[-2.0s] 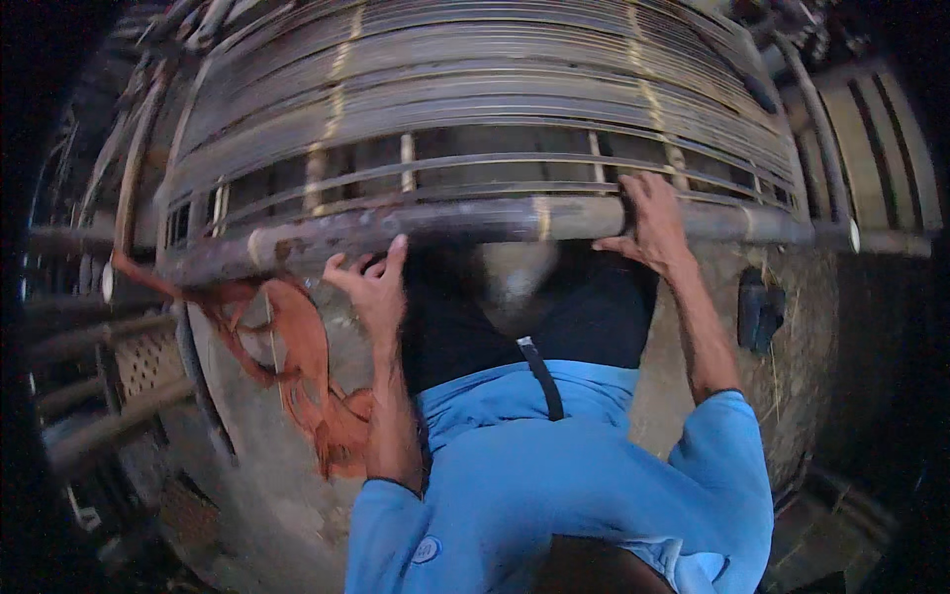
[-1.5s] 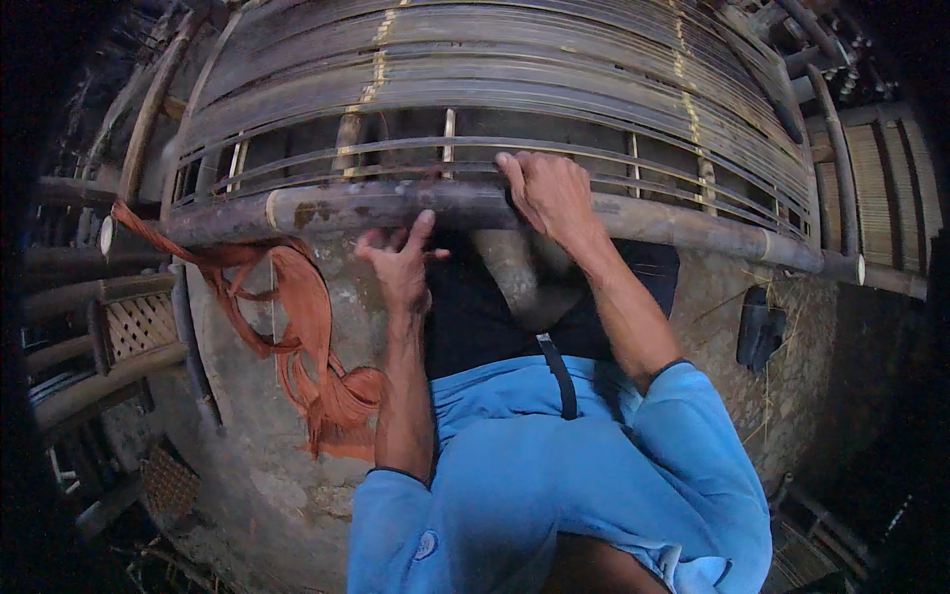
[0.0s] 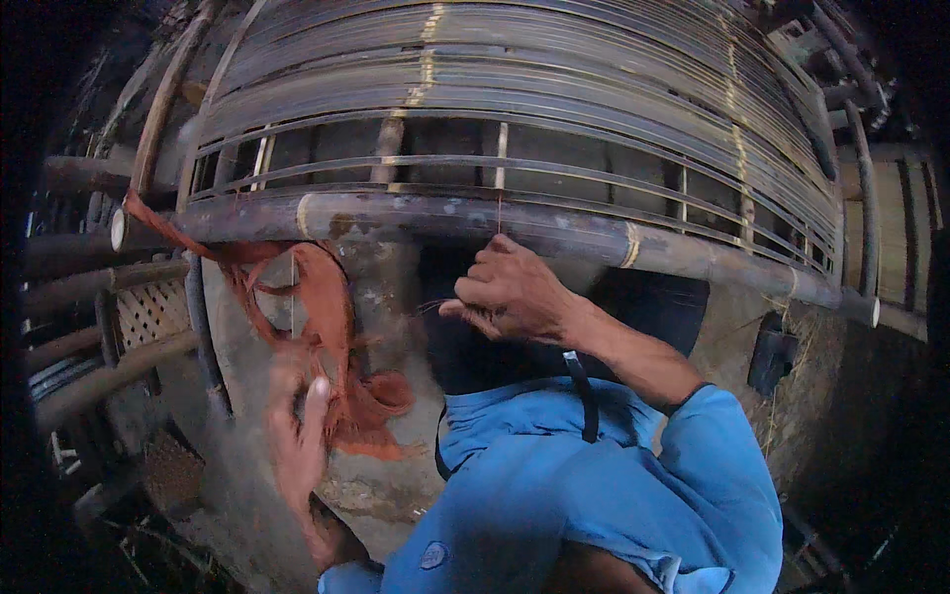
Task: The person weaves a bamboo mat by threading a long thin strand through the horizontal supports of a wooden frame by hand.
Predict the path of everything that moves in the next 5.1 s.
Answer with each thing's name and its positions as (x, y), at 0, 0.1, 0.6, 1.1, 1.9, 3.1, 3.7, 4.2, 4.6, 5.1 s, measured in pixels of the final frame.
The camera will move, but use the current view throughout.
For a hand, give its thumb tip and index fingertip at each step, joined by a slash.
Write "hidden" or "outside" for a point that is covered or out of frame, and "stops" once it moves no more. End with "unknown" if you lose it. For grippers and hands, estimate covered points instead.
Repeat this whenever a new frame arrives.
thin orange string: (499, 220) (491, 234) (189, 340) (464, 167) (520, 154) (439, 172) (634, 256) (507, 192) (642, 201) (639, 205)
left hand: (316, 376)/(313, 372) (339, 344)/(259, 297) (96, 428)/(100, 398) (457, 134)/(450, 130) (503, 148)/(496, 74) (394, 290)/(387, 287) (618, 269)/(611, 265) (417, 172)/(430, 125) (636, 181)/(631, 153) (633, 186)/(627, 160)
right hand: (446, 320)/(483, 306) (434, 343)/(455, 326) (556, 143)/(556, 135) (513, 160)/(499, 167) (564, 145)/(537, 151) (734, 237)/(736, 234) (689, 273)/(721, 220) (678, 265)/(702, 213) (678, 218)/(682, 207) (624, 295)/(616, 285)

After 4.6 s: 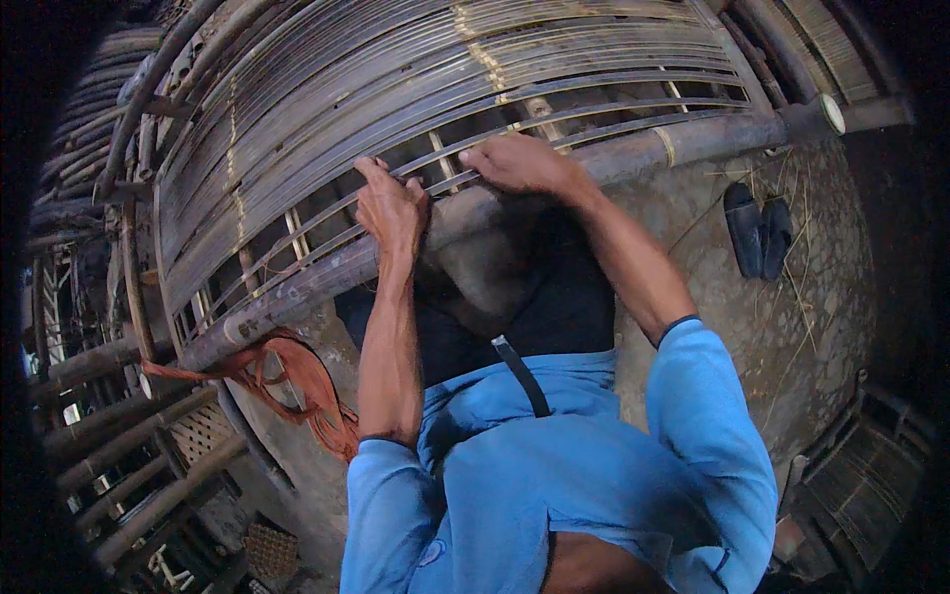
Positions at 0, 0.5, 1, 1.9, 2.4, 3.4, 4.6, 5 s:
thin orange string: (423, 193) (429, 197) (426, 192) (501, 164) (496, 166) (463, 161) (451, 179) (362, 239)
left hand: (406, 182)/(377, 168) (413, 185)/(386, 173) (415, 186)/(388, 174) (497, 163)/(496, 130) (493, 162)/(497, 147) (447, 169)/(445, 152) (445, 182)/(444, 167) (222, 190)/(247, 208)
right hand: (463, 183)/(481, 165) (472, 280)/(466, 273) (460, 184)/(455, 180) (490, 165)/(482, 164) (494, 165)/(485, 167) (475, 165)/(478, 146) (480, 155)/(448, 154) (418, 247)/(404, 202)

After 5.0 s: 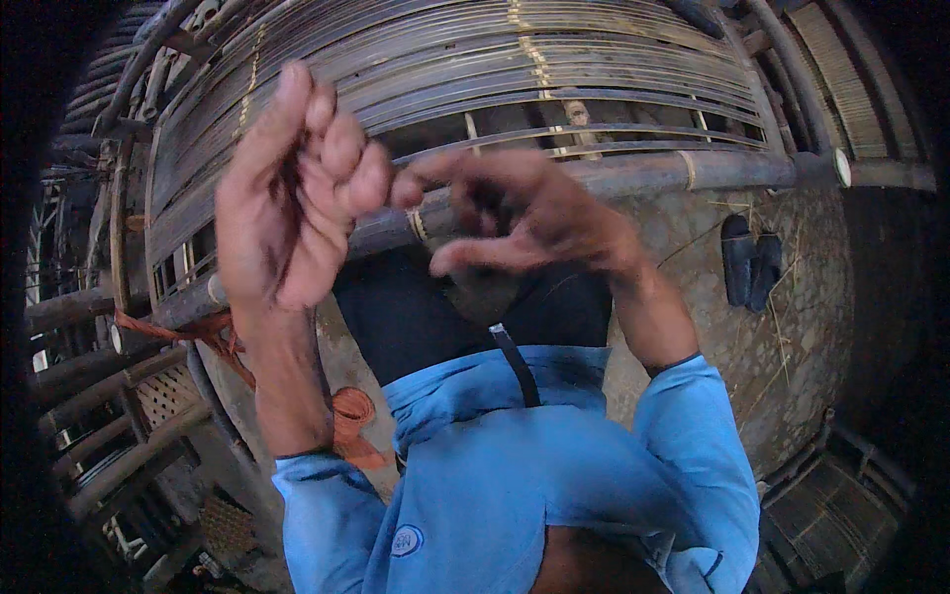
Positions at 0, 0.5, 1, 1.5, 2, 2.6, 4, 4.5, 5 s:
thin orange string: (408, 200) (553, 299) (482, 304) (539, 260) (463, 250) (403, 297) (401, 254) (399, 270) (410, 194)
long bamboo slat: (482, 140) (482, 140) (482, 140) (482, 140) (482, 140) (482, 140) (482, 140) (472, 158) (484, 142)
left hand: (288, 104)/(313, 132) (552, 231)/(551, 176) (155, 349)/(146, 341) (496, 264)/(467, 245) (456, 288)/(466, 319) (307, 517)/(331, 511) (198, 503)/(180, 461) (314, 139)/(331, 107) (477, 139)/(472, 135)

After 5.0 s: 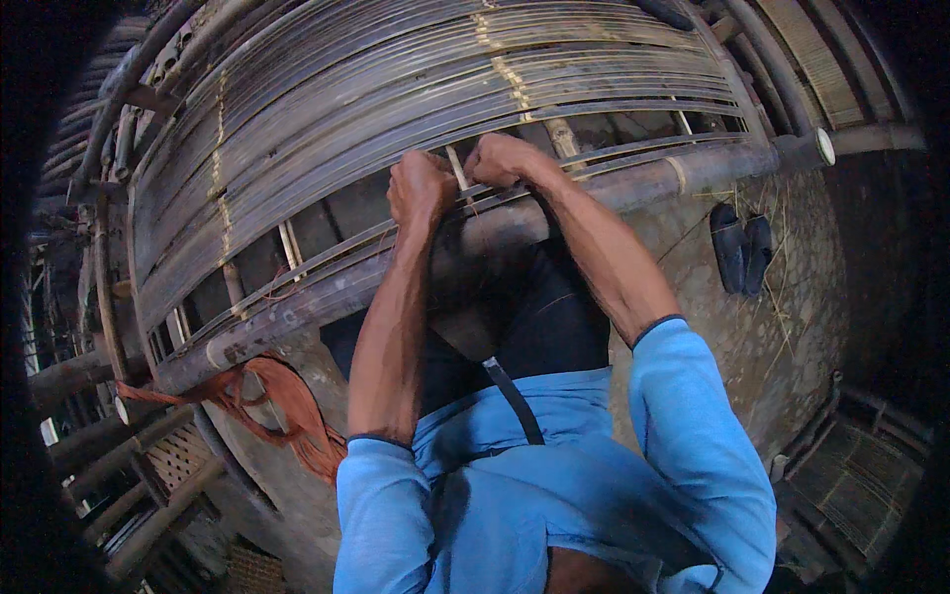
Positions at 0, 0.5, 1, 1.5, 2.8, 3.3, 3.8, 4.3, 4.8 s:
thin orange string: (389, 241) (462, 164) (396, 209) (560, 312) hidden hidden (673, 211) (673, 168) (651, 217)
long bamboo slat: (468, 192) (468, 192) (468, 192) (447, 191) (626, 141) (633, 121) (659, 132) stops
left hand: (449, 174)/(444, 171) (422, 152)/(412, 99) (266, 337)/(252, 347) (199, 420)/(190, 419) (562, 154)/(552, 138) (558, 140)/(547, 136) (658, 206)/(642, 201) (580, 79)/(579, 99) (88, 157)/(148, 74)
right hand: (479, 176)/(476, 179) (516, 146)/(503, 158) (518, 122)/(526, 126) (632, 136)/(635, 123) (708, 135)/(722, 121) (707, 137)/(723, 125) (673, 211)/(671, 207) (668, 209)/(662, 206) (648, 202)/(645, 200)

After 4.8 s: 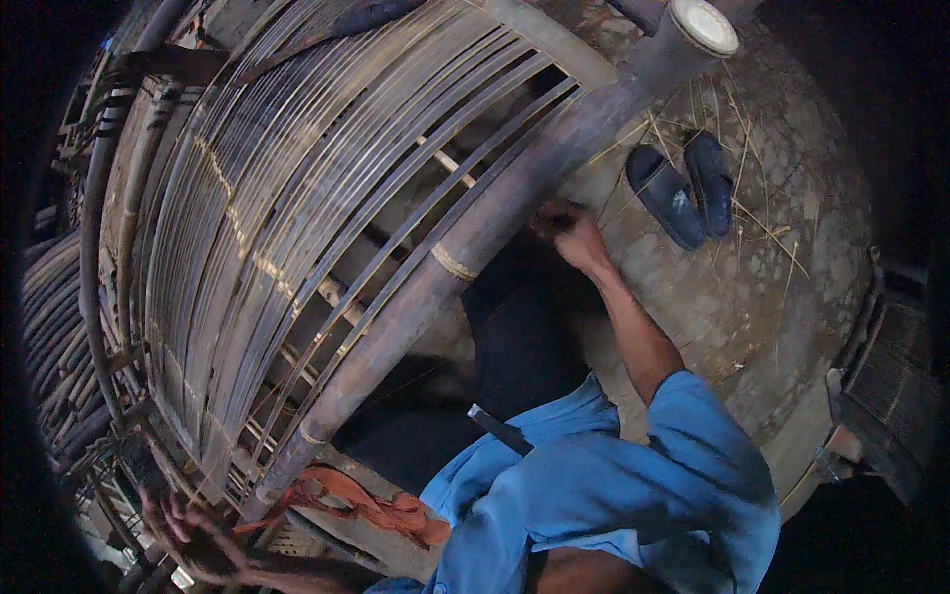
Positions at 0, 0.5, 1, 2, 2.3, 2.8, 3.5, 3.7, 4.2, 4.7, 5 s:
thin orange string: (401, 386) (461, 355) (484, 350) (461, 197) (483, 169) (482, 170) (469, 177) (474, 160) (475, 177) (473, 198) (474, 240)
left hand: (159, 537)/(144, 496) (398, 233)/(385, 221) (414, 238)/(393, 219) (468, 192)/(457, 188) (482, 166)/(474, 154) (490, 165)/(482, 161) (460, 175)/(460, 172) (471, 165)/(467, 157) (451, 165)/(438, 141) (428, 199)/(429, 186) (432, 198)/(433, 183)
right hand: (533, 223)/(536, 216) (492, 198)/(500, 175) (486, 206)/(493, 184) (492, 171)/(482, 162) (500, 165)/(485, 160) (494, 163)/(478, 159) (520, 184)/(514, 155) (486, 163)/(485, 148) (491, 137)/(494, 163) (528, 180)/(511, 182) (668, 347)/(580, 310)

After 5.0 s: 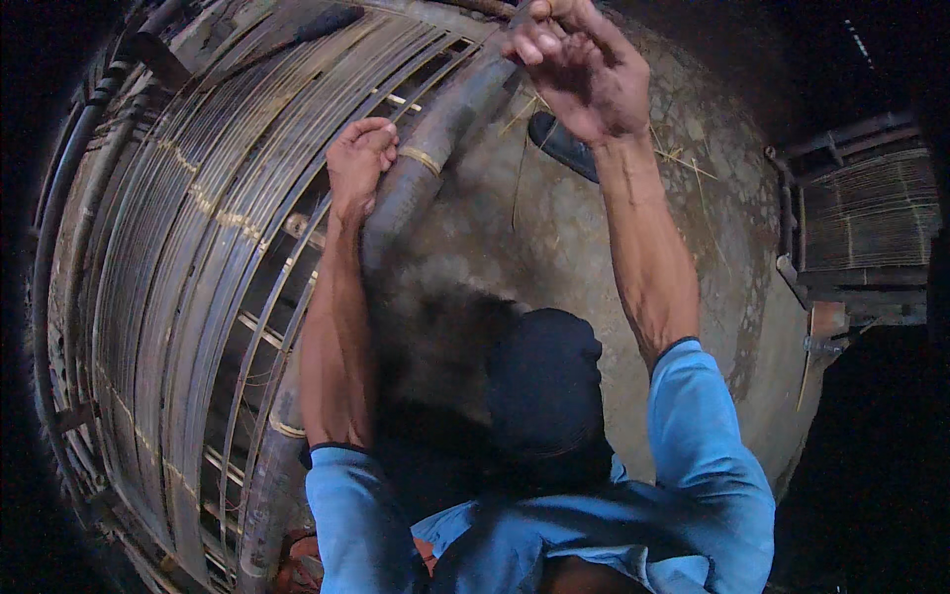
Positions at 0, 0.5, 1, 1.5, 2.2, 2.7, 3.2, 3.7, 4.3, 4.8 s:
thin orange string: (445, 97) (451, 112) (453, 83) (492, 250) (398, 236) (415, 257) (320, 157) (221, 413) (222, 388) (394, 120)
long bamboo slat: (287, 270) (287, 270) (287, 270) (287, 270) (287, 270) (287, 270) (287, 270) (328, 270) (325, 244) (329, 241)
left hand: (392, 128)/(389, 122) (418, 123)/(380, 83) (388, 46)/(355, 27) (222, 259)/(191, 212) outside/(377, 507) (216, 410)/(204, 364) (110, 507)/(95, 464) unknown
right hand: (579, 4)/(535, 11) (498, 127)/(461, 105) (452, 149)/(467, 32) (773, 210)/(785, 196) (516, 142)/(518, 97) (451, 194)/(472, 179) (430, 65)/(431, 62) (497, 109)/(452, 63) (491, 99)/(458, 65) (413, 112)/(404, 115)

